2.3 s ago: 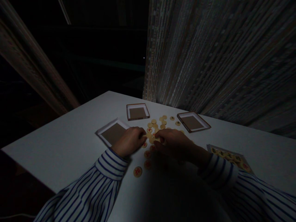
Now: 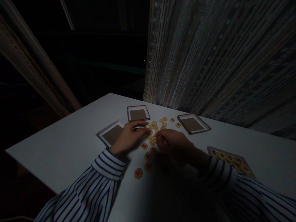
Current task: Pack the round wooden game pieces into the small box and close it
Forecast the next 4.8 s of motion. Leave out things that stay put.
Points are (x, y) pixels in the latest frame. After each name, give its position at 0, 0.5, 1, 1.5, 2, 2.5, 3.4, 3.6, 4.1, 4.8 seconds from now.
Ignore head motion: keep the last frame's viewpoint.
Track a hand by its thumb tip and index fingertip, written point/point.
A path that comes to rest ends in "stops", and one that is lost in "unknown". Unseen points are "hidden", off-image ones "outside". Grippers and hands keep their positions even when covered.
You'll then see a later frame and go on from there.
round wooden game piece with red character: (148, 129) (148, 128) (148, 128) (148, 128) (148, 129) (149, 131) (149, 131) (146, 135) (144, 136) (143, 138)
left hand: (148, 129)/(149, 125) (149, 127)/(149, 124) (148, 127)/(150, 124) (146, 127)/(150, 123) (147, 127)/(150, 125) (149, 128)/(151, 127) (141, 121)/(143, 120) (137, 120)/(139, 117) (138, 121)/(140, 119) (139, 123)/(142, 121)
right hand: (158, 139)/(157, 139) (158, 139)/(158, 140) (158, 139)/(158, 141) (159, 138)/(158, 140) (158, 137)/(157, 137) (153, 135)/(152, 129) (149, 134)/(148, 130) (146, 136)/(146, 134) (144, 138)/(144, 138) (145, 139)/(144, 139)

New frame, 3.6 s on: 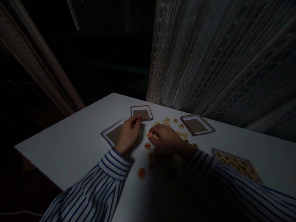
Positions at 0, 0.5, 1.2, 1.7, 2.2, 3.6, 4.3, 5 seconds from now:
round wooden game piece with red character: hidden hidden hidden hidden hidden (170, 135) (167, 134) (162, 133)
left hand: (141, 120)/(143, 117) (142, 121)/(144, 119) (143, 123)/(146, 121) (146, 125)/(148, 123) (147, 126)/(149, 125) (151, 130)/(154, 129) (153, 131)/(155, 130) (160, 140)/(161, 130)
right hand: (149, 137)/(149, 134) (148, 138)/(147, 138) (148, 139)/(148, 139) (168, 131)/(165, 132) (171, 138)/(168, 136) (171, 137)/(173, 136) (168, 134)/(168, 134) (164, 134)/(163, 135)

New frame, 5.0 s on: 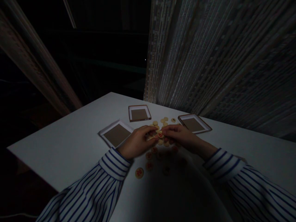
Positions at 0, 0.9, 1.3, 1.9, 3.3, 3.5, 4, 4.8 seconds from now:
round wooden game piece with red character: (160, 132) (159, 132) (157, 132) (154, 133) (158, 134) (157, 133) (164, 136) (210, 152)
left hand: (157, 139)/(158, 129) (158, 134)/(159, 128) (159, 137)/(159, 128) (159, 136)/(156, 132) (156, 132)/(160, 132) (156, 132)/(160, 131) (163, 139)/(166, 132) (209, 154)/(205, 143)
right hand: (161, 133)/(160, 134) (160, 131)/(160, 132) (159, 134)/(160, 132) (157, 137)/(155, 136) (159, 135)/(159, 135) (158, 135)/(159, 135) (166, 139)/(165, 135) (220, 163)/(208, 148)

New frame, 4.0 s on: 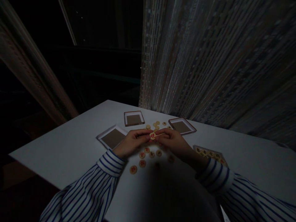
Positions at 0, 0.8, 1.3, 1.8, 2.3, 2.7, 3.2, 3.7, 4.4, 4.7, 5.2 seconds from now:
round wooden game piece with red character: (153, 136) (183, 144) (212, 148) (229, 148) (229, 150) (221, 148) (215, 152) (216, 152) (223, 151) (221, 153) (217, 156)
left hand: (152, 137)/(154, 132) (182, 145)/(181, 138) (212, 151)/(207, 143) (228, 150)/(222, 143) (230, 152)/(221, 146) (220, 150)/(214, 145) (216, 154)/(210, 150) (212, 155)/(209, 152) (209, 155)/(204, 154) (207, 154)/(201, 153) (207, 153)/(202, 153)
right hand: (155, 138)/(154, 135) (189, 151)/(182, 141) (221, 157)/(210, 145) (237, 156)/(225, 143) (234, 155)/(226, 148) (224, 154)/(217, 145) (218, 157)/(209, 150) (219, 157)/(212, 150) (226, 155)/(219, 150) (224, 156)/(219, 154) (221, 160)/(214, 156)

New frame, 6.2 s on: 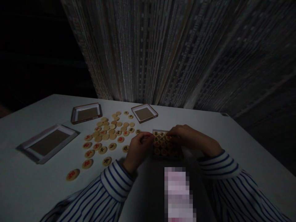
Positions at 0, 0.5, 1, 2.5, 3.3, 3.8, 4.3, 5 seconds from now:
right hand: (172, 138)/(168, 139) (172, 139)/(169, 140) (172, 138)/(167, 140) (174, 136)/(168, 136) (176, 127)/(172, 127) (172, 132)/(169, 132) (173, 138)/(168, 138) (173, 137)/(169, 137)

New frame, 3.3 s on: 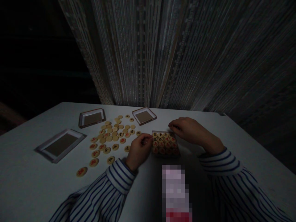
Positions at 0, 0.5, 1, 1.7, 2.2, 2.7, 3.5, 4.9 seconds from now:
left hand: (152, 139)/(153, 139) (153, 140)/(153, 140) (153, 141)/(154, 139) (153, 141)/(154, 139) (152, 141)/(153, 139) (152, 141)/(153, 140) (147, 143)/(150, 142) (93, 123)/(96, 123)
right hand: (171, 128)/(169, 128) (168, 132)/(166, 133) (168, 137)/(165, 138) (168, 137)/(165, 137) (172, 133)/(169, 132) (170, 132)/(166, 131) (164, 137)/(159, 135) (146, 131)/(149, 134)

